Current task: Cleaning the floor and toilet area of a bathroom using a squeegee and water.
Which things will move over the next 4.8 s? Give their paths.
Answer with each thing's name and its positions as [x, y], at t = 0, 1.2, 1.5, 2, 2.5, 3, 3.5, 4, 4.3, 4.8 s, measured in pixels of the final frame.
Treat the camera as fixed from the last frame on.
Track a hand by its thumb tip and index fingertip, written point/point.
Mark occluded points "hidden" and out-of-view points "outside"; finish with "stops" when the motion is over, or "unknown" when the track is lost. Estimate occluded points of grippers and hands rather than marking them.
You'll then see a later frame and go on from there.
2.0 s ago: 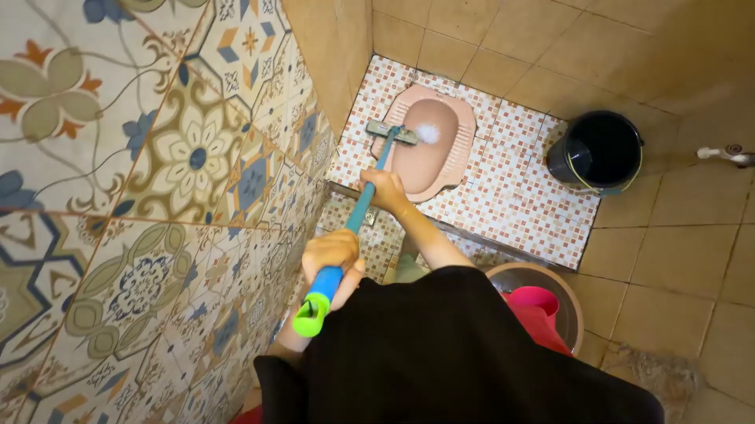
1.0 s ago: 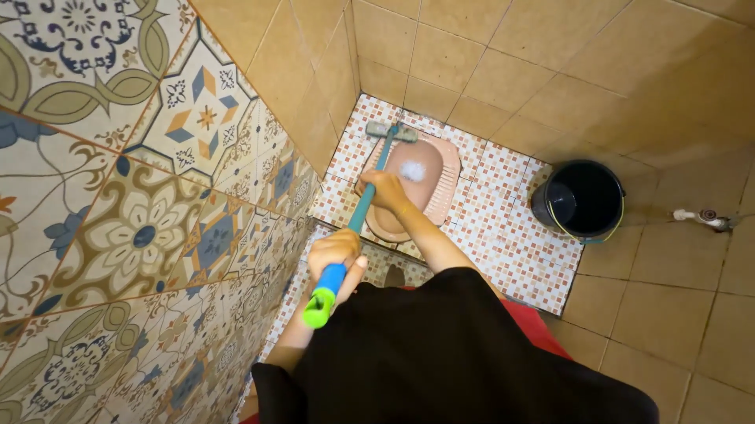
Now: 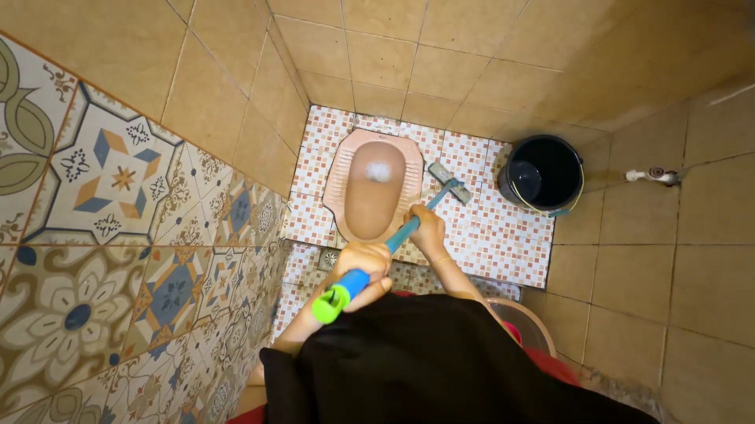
long teal-handled floor brush: [406, 230] [330, 320] [313, 341] [332, 322] [395, 315] [402, 313] [400, 320] [409, 317] [414, 309] [400, 307]
left hand: [391, 280]/[364, 280] [273, 386]/[248, 380] outside [284, 404]/[256, 394] [367, 384]/[342, 371] [380, 386]/[353, 374] [376, 400]/[351, 392] [386, 391]/[358, 393] [392, 380]/[364, 374] [372, 379]/[345, 371]
right hand: [404, 213]/[412, 218] [350, 287]/[356, 294] [334, 299]/[343, 308] [348, 288]/[356, 293] [401, 284]/[405, 286] [406, 284]/[408, 286] [404, 285]/[407, 288] [411, 287]/[413, 288] [418, 279]/[420, 282] [406, 276]/[410, 281]

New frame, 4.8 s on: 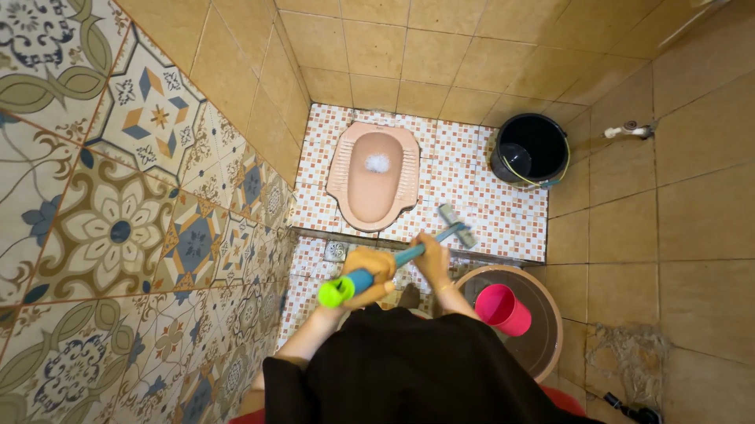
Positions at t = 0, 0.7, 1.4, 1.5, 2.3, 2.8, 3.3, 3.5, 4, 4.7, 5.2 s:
long teal-handled floor brush: [410, 253] [384, 236] [389, 233] [375, 244] [310, 271] [296, 259] [277, 256] [273, 262] [279, 224] [292, 171] [282, 192]
left hand: [394, 290]/[370, 287] [383, 294]/[361, 301] [396, 283]/[376, 292] [375, 295]/[350, 308] [303, 334]/[289, 358] [286, 309]/[274, 331] [256, 308]/[236, 330] [250, 329]/[214, 343] [258, 263]/[232, 283] [278, 182]/[260, 202] [278, 201]/[256, 213]
right hand: [412, 240]/[416, 244] [382, 224]/[386, 224] [384, 221]/[390, 221] [370, 233]/[377, 235] [309, 255]/[316, 254] [302, 245]/[306, 246] [289, 242]/[294, 242] [285, 246]/[295, 247] [287, 218]/[298, 218] [301, 176]/[308, 176] [294, 208]/[297, 201]

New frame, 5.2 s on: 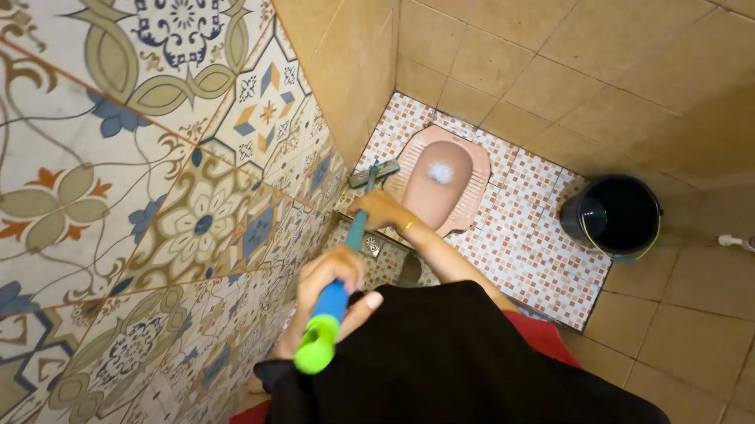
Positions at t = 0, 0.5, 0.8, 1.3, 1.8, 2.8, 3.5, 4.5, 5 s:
long teal-handled floor brush: [357, 227] [386, 197] [439, 218] [486, 191] [508, 173] [611, 233] [595, 258] [517, 397] [526, 399]
left hand: [369, 283]/[344, 290] [414, 185]/[400, 189] [463, 227]/[459, 202] [483, 185]/[467, 189] [495, 171]/[488, 171] [567, 247]/[566, 243] [556, 263]/[559, 260] [499, 370]/[503, 369] [509, 365]/[508, 360]
right hand: [355, 225]/[360, 218] [403, 193]/[403, 159] [498, 236]/[506, 231] [580, 218]/[574, 233] [563, 209]/[561, 213] [691, 276]/[688, 280] [659, 296]/[651, 320] outside outside

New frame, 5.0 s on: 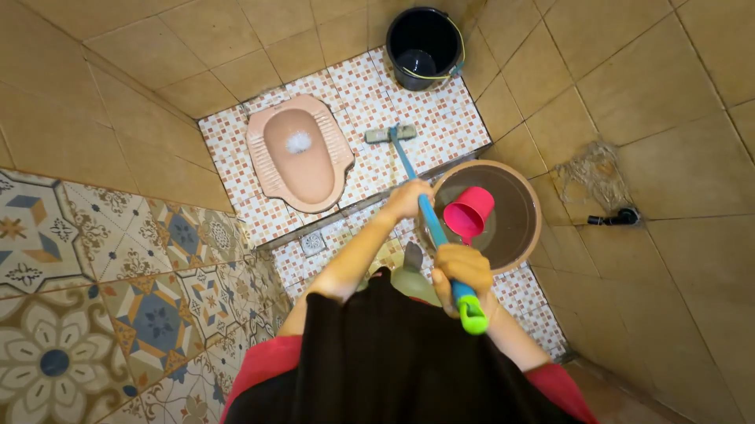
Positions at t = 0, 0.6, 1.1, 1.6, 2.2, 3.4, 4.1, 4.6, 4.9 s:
long teal-handled floor brush: [428, 212] [463, 179] [493, 149] [531, 150] [539, 155] [530, 166] [503, 181] [434, 197] [424, 212]
left hand: [433, 207]/[429, 205] [459, 180]/[452, 180] [485, 157]/[477, 156] [509, 160]/[502, 160] [516, 173]/[514, 169] [509, 185]/[508, 181] [487, 186]/[481, 188] [422, 195]/[417, 199] [416, 206]/[414, 209]
right hand: [433, 266]/[443, 277] [491, 218]/[503, 231] [527, 164]/[537, 176] [594, 150]/[609, 164] [629, 166]/[636, 178] [670, 165]/[673, 176] [650, 179]/[653, 184] [541, 195]/[550, 201] [523, 222]/[531, 227]

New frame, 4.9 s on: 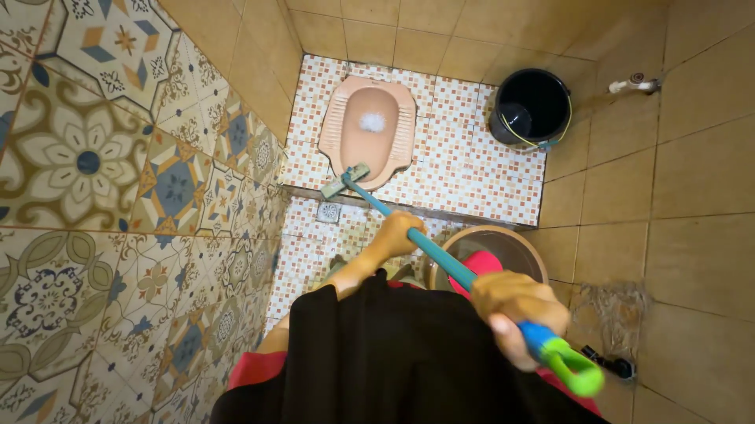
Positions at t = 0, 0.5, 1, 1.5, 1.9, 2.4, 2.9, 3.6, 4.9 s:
long teal-handled floor brush: [423, 243] [375, 210] [340, 168] [318, 160] [329, 201] [334, 235] [368, 268] [439, 327] [427, 347]
left hand: [423, 234]/[419, 234] [387, 208]/[383, 209] [361, 177]/[356, 176] [344, 169]/[337, 169] [351, 209]/[348, 212] [348, 241]/[349, 241] [373, 265]/[370, 256] [435, 318]/[431, 311] [429, 338]/[428, 329]
right hand: [499, 318]/[503, 328] [411, 264]/[424, 278] [342, 193]/[357, 207] [306, 184]/[329, 196] [359, 202]/[386, 218] [360, 236]/[383, 245] [402, 295]/[405, 302] [499, 370]/[492, 383] [476, 405]/[477, 420]

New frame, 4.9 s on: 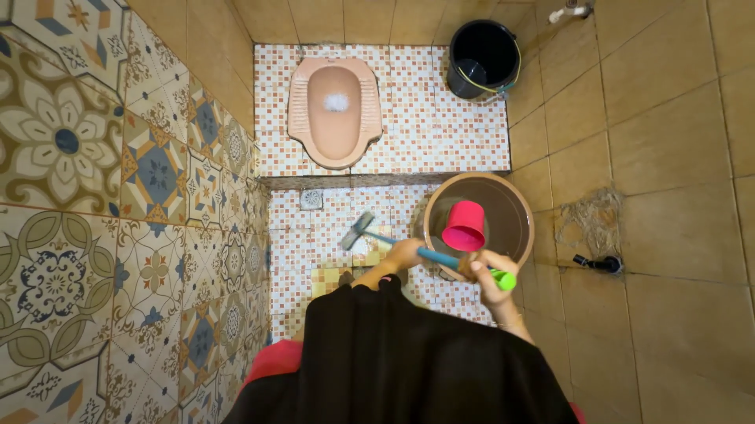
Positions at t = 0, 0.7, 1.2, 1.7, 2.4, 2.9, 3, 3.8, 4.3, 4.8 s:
long teal-handled floor brush: [426, 253] [427, 263] [404, 269] [407, 249] [236, 200] [300, 199] [308, 197] [323, 197] [312, 206] [309, 209]
pink plastic water dipper: [465, 226] [465, 226] [465, 226] [465, 226] [463, 225] [483, 212] [492, 209] [504, 213] [522, 200] [520, 163]
left hand: [427, 259]/[425, 252] [432, 270]/[427, 264] [403, 265]/[400, 263] [404, 246]/[404, 240] [244, 186]/[245, 195] [277, 187]/[280, 205] [287, 186]/[287, 201] [310, 190]/[306, 199] [304, 195]/[298, 202] [304, 198]/[298, 208]
right hand: [475, 262]/[480, 277] [470, 284]/[476, 298] [441, 286]/[440, 297] [454, 259]/[447, 265] [470, 247]/[490, 232] [480, 240]/[493, 235] [483, 237]/[496, 235] [492, 228]/[498, 237] [519, 208]/[518, 208] [515, 167]/[515, 167]

